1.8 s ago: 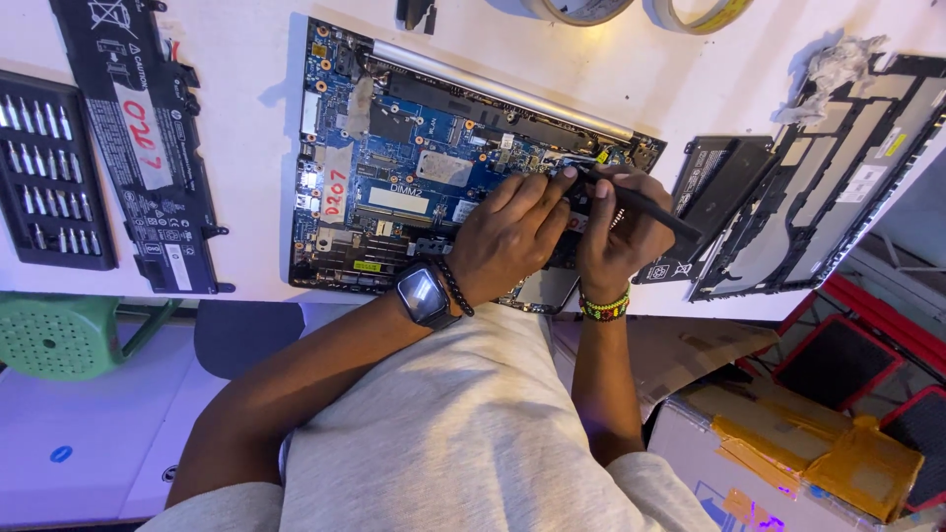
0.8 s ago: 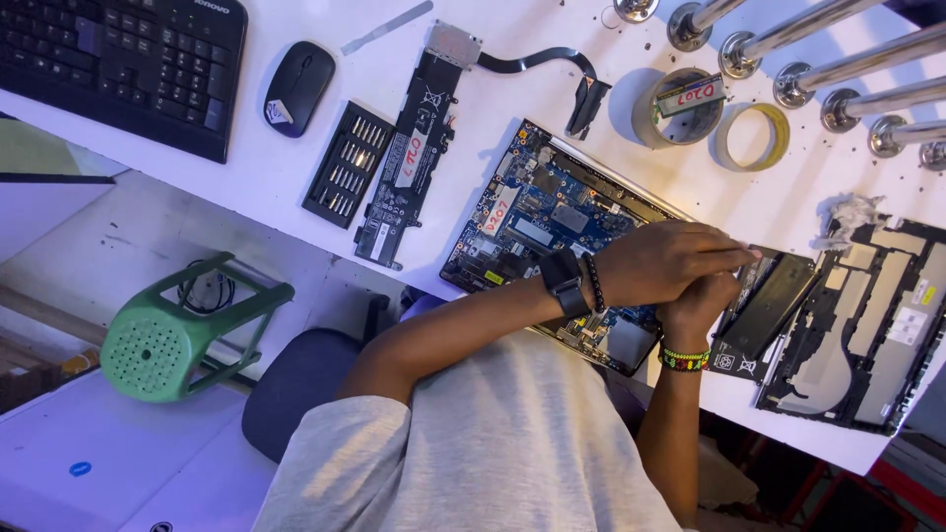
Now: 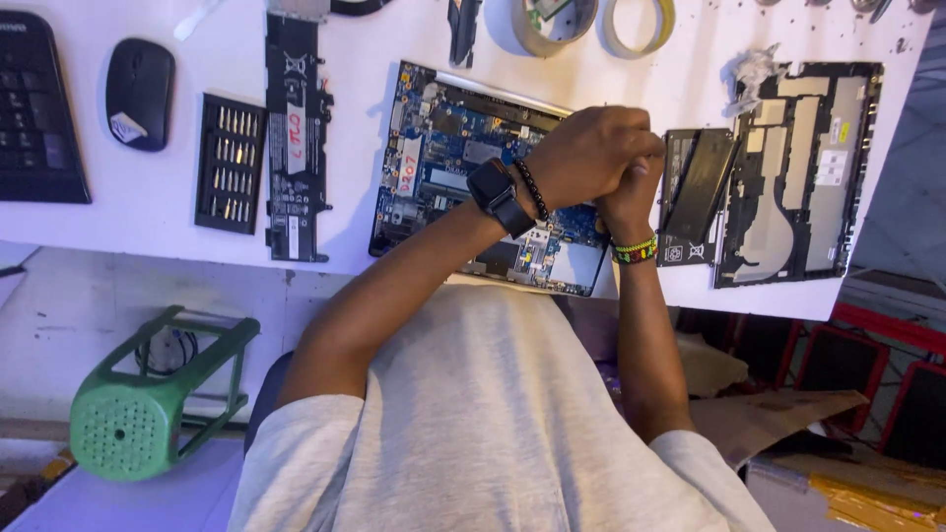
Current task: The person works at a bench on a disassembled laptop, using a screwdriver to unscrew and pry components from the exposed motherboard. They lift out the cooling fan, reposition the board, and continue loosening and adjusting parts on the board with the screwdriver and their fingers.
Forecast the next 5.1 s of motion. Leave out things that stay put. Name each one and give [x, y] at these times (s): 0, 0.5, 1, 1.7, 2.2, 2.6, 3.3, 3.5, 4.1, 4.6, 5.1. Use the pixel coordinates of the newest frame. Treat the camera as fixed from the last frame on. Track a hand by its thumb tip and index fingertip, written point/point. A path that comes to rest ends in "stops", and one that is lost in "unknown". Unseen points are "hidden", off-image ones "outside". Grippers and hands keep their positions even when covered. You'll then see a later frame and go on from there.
black precision screwdriver: hidden hidden [632, 150] [629, 147] hidden hidden hidden [628, 142] [636, 148] [613, 161] [595, 177]
left hand: [645, 160]/[652, 161] [647, 162]/[650, 160] [620, 138]/[659, 147] [618, 138]/[637, 150] [622, 128]/[650, 124] [615, 149]/[657, 152] [641, 154]/[648, 141] [646, 152]/[635, 126] [560, 162]/[557, 151] [547, 200]/[547, 190] [548, 191]/[546, 183]
right hand: [595, 153]/[594, 150] [623, 148]/[623, 149] [612, 160]/[639, 165] [614, 156]/[615, 148] [614, 126]/[620, 152] [610, 153]/[614, 144] [619, 152]/[610, 159] [601, 151]/[610, 150] [613, 153]/[623, 141] [585, 165]/[598, 156] [572, 173]/[581, 171]

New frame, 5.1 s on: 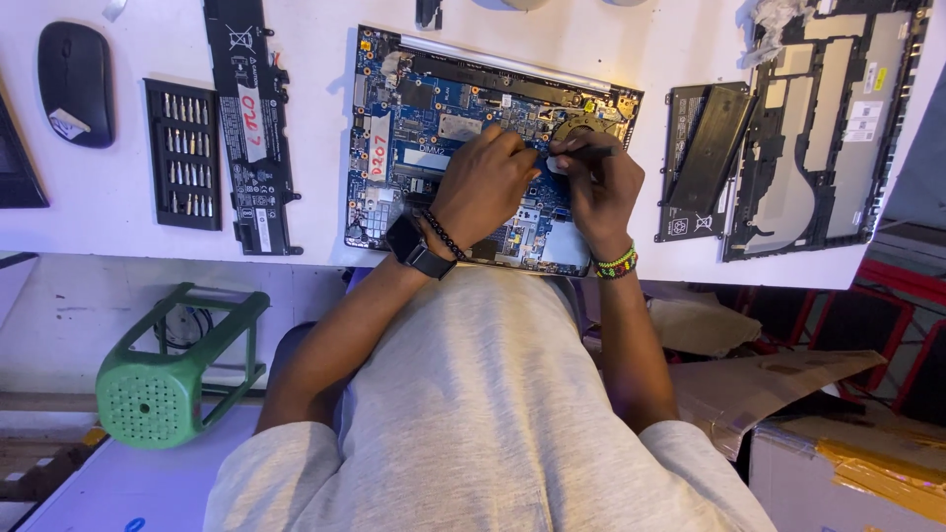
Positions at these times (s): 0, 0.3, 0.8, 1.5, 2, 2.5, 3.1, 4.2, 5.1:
left hand: [537, 169]/[536, 159] [602, 172]/[616, 153] [604, 175]/[600, 168] [573, 156]/[598, 157] [606, 186]/[636, 162] [619, 175]/[618, 144] [605, 176]/[636, 140] [611, 159]/[575, 140] [596, 177]/[628, 132]
right hand: [561, 149]/[571, 146] [567, 165]/[574, 160] [592, 170]/[577, 156] [573, 160]/[566, 168] [587, 154]/[580, 167] [572, 157]/[571, 159] [587, 163]/[580, 167] [551, 164]/[577, 171] [576, 164]/[571, 185]

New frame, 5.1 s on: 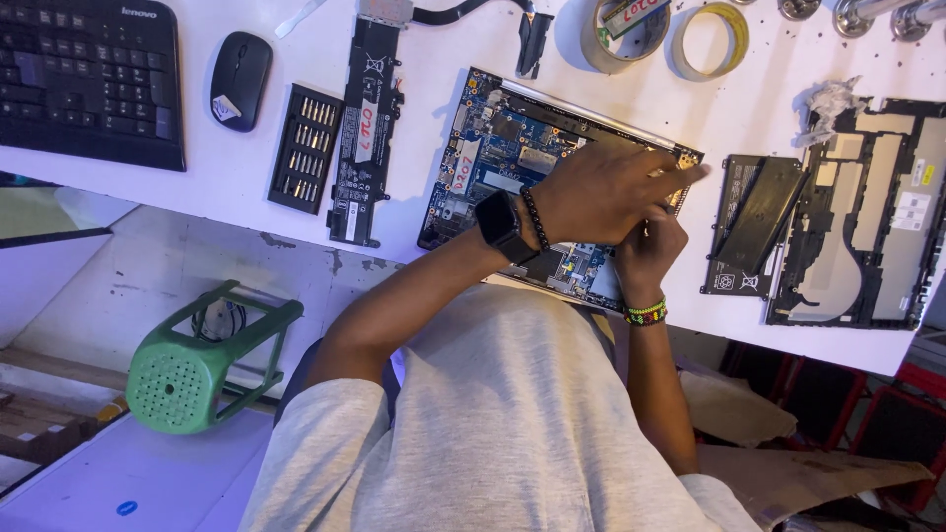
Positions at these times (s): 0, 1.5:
left hand: [659, 215]/[695, 176] [592, 203]/[601, 185]
right hand: [637, 207]/[629, 226] [669, 211]/[680, 213]

